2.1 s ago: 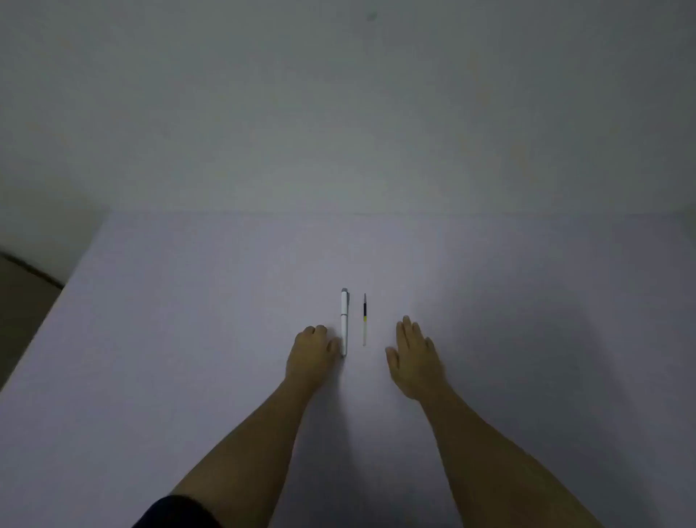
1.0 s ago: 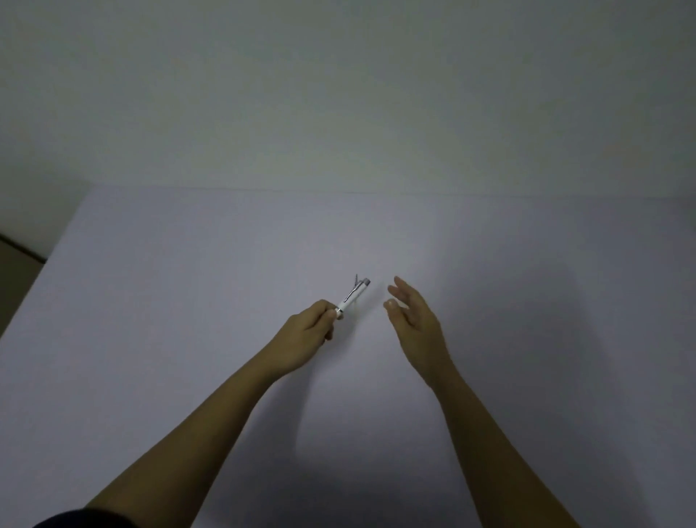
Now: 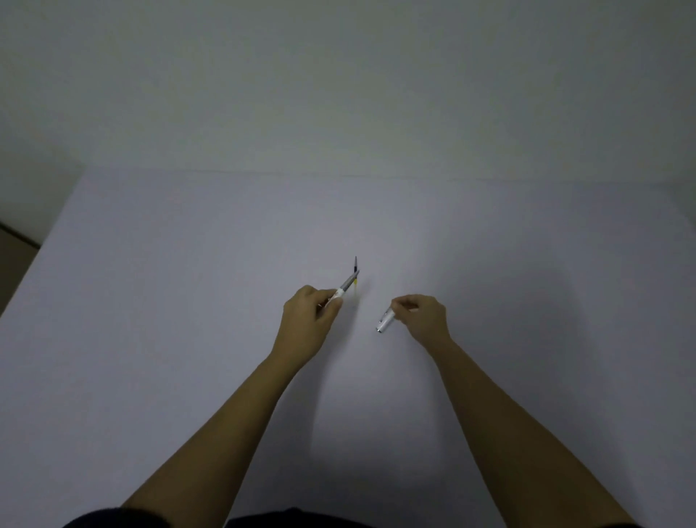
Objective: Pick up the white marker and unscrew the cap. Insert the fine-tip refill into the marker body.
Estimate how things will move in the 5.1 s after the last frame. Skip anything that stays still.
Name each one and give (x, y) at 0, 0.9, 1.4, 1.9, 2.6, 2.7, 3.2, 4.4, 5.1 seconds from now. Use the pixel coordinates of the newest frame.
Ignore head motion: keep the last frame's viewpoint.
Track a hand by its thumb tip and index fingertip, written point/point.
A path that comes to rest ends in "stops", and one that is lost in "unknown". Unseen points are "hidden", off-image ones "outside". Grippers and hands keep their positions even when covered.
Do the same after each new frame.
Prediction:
white marker body: (333, 298) (333, 296) (348, 316) (357, 322) (354, 318) (357, 319) (353, 313) (360, 314) (364, 310)
silver marker tip section: (350, 281) (358, 281) (379, 305) (384, 316) (386, 309) (385, 312) (384, 307) (386, 288) (376, 271)
left hand: (337, 295)/(340, 305) (339, 293)/(346, 282) (345, 319)/(351, 312) (357, 326)/(362, 314) (352, 323)/(359, 309) (353, 324)/(360, 310) (350, 318)/(357, 307) (365, 321)/(367, 311) (367, 315)/(368, 309)
right hand: (395, 304)/(395, 303) (397, 256)/(384, 256) (379, 306)/(373, 304) (380, 315)/(379, 313) (380, 297)/(378, 297) (383, 299)/(385, 312) (382, 303)/(387, 300) (382, 293)/(373, 278) (381, 266)/(358, 250)

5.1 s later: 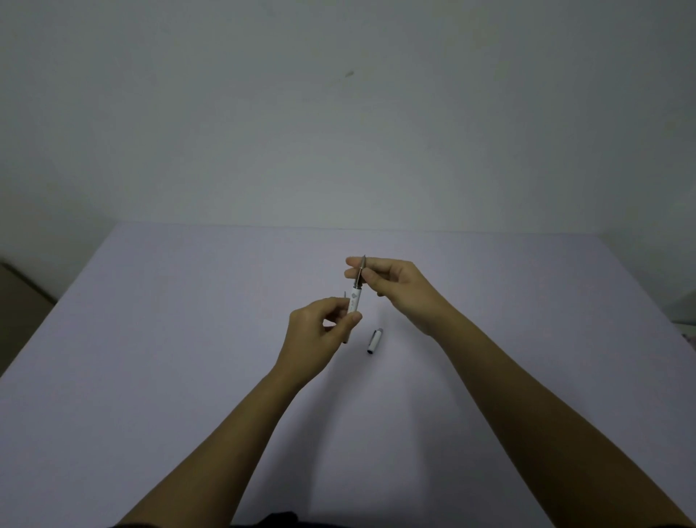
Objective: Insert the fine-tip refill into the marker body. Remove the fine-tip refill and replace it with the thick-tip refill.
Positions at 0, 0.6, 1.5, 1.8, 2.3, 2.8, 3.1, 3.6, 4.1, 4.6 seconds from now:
white marker body: (352, 307) (347, 303) (341, 310) (334, 311) (334, 306) (341, 307) (340, 312) (322, 297) (318, 295) (312, 299)
silver marker tip section: (360, 273) (355, 269) (372, 267) (384, 348) (381, 344) stops
white refill with black tip: hidden hidden (343, 286) (337, 288) (336, 283) (345, 283) (350, 274) (362, 309) stops
left hand: (354, 311)/(355, 308) (350, 305)/(352, 302) (342, 315)/(343, 310) (338, 314)/(339, 312) (338, 309)/(339, 307) (344, 309)/(344, 307) (342, 317)/(343, 316) (326, 298)/(325, 298) (320, 296)/(319, 296) (316, 301)/(315, 300)
right hand: (364, 272)/(347, 263) (347, 268)/(344, 246) (376, 270)/(375, 265) (384, 341)/(386, 339) (386, 335)/(389, 342) (357, 281)/(350, 281) (354, 257)/(351, 254) (362, 288)/(365, 288) (356, 291)/(362, 293) (342, 296)/(349, 289)

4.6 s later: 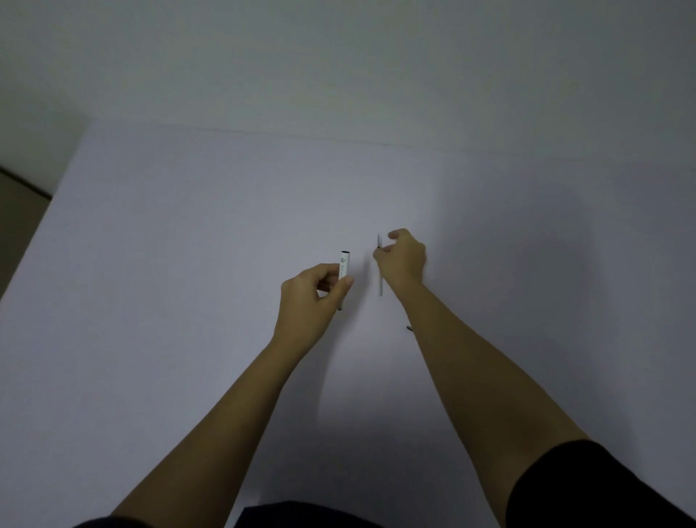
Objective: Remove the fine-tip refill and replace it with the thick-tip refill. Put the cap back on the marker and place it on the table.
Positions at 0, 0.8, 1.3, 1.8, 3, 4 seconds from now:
white marker body: (343, 270) (367, 292) (384, 280) (378, 261) (367, 275) (379, 299)
silver marker tip section: (428, 321) (428, 321) (428, 321) (428, 321) (466, 267) (462, 264)
clear refill with black and yellow band: (381, 265) (418, 267) (439, 277) (431, 233) (410, 255) (435, 301)
left hand: (349, 275)/(346, 270) (369, 299)/(369, 280) (373, 298)/(373, 294) (369, 279)/(372, 272) (356, 294)/(358, 285) (365, 316)/(367, 310)
right hand: (382, 249)/(392, 237) (422, 233)/(426, 221) (441, 234)/(430, 237) (443, 310)/(447, 297) (474, 258)/(479, 252) (476, 239)/(483, 229)

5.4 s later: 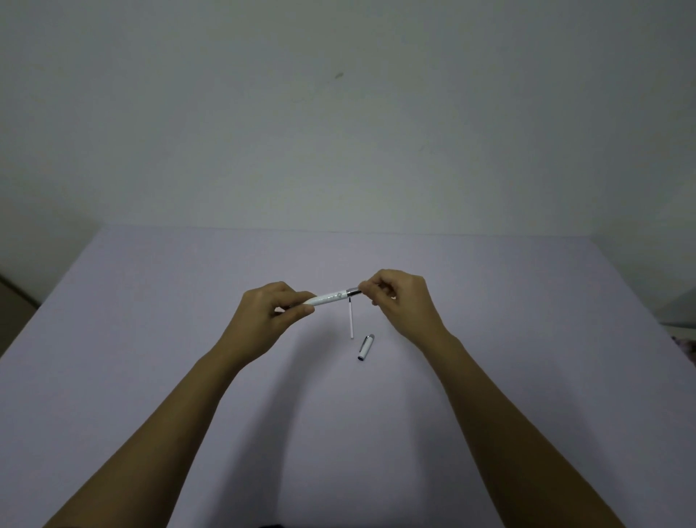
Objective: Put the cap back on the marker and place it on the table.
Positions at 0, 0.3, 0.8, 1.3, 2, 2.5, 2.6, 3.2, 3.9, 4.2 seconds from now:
white marker body: (324, 299) (322, 297) (323, 299) (326, 296) (327, 295) (326, 293) (326, 293) (327, 293) (326, 293) (314, 286)
silver marker tip section: (357, 291) (357, 286) (358, 290) (363, 287) (358, 288) (362, 284) (356, 284) (363, 284) (353, 284) (348, 271)
left hand: (310, 305)/(317, 296) (307, 304)/(316, 295) (306, 306)/(314, 294) (309, 302)/(317, 291) (312, 301)/(319, 291) (309, 299)/(317, 288) (310, 298)/(317, 288) (311, 301)/(319, 290) (311, 300)/(317, 291) (299, 294)/(305, 284)
right hand: (362, 284)/(362, 292) (362, 289)/(359, 282) (362, 288)/(359, 288) (358, 293)/(358, 283) (360, 282)/(365, 288) (359, 282)/(363, 285) (358, 282)/(361, 282) (359, 283)/(362, 279) (357, 278)/(355, 281) (383, 274)/(379, 273)

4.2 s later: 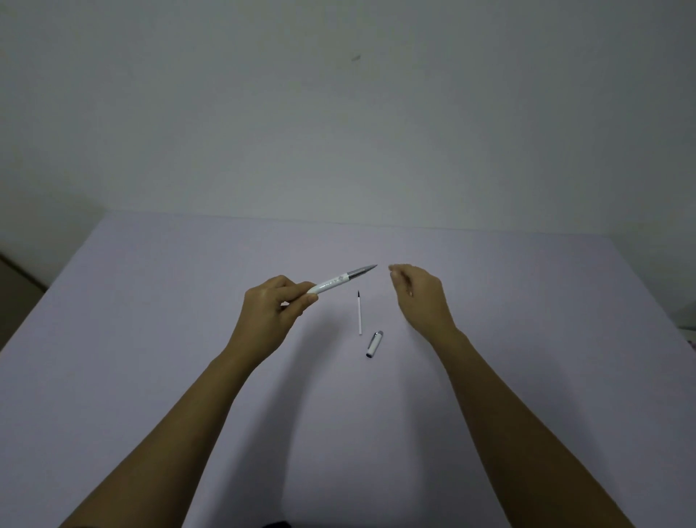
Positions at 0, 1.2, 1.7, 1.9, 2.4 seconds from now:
white marker body: (325, 285) (321, 295) (327, 290) (328, 289) (332, 298)
white marker cap with clip: (374, 344) (387, 264) (374, 265) (367, 267) (342, 267)
left hand: (310, 293)/(316, 283) (308, 303)/(314, 297) (314, 297)/(318, 292) (316, 298)/(318, 291) (333, 309)/(322, 327)
right hand: (396, 274)/(391, 273) (388, 260)/(393, 259) (377, 261)/(379, 259) (367, 265)/(369, 265) (366, 277)/(373, 272)

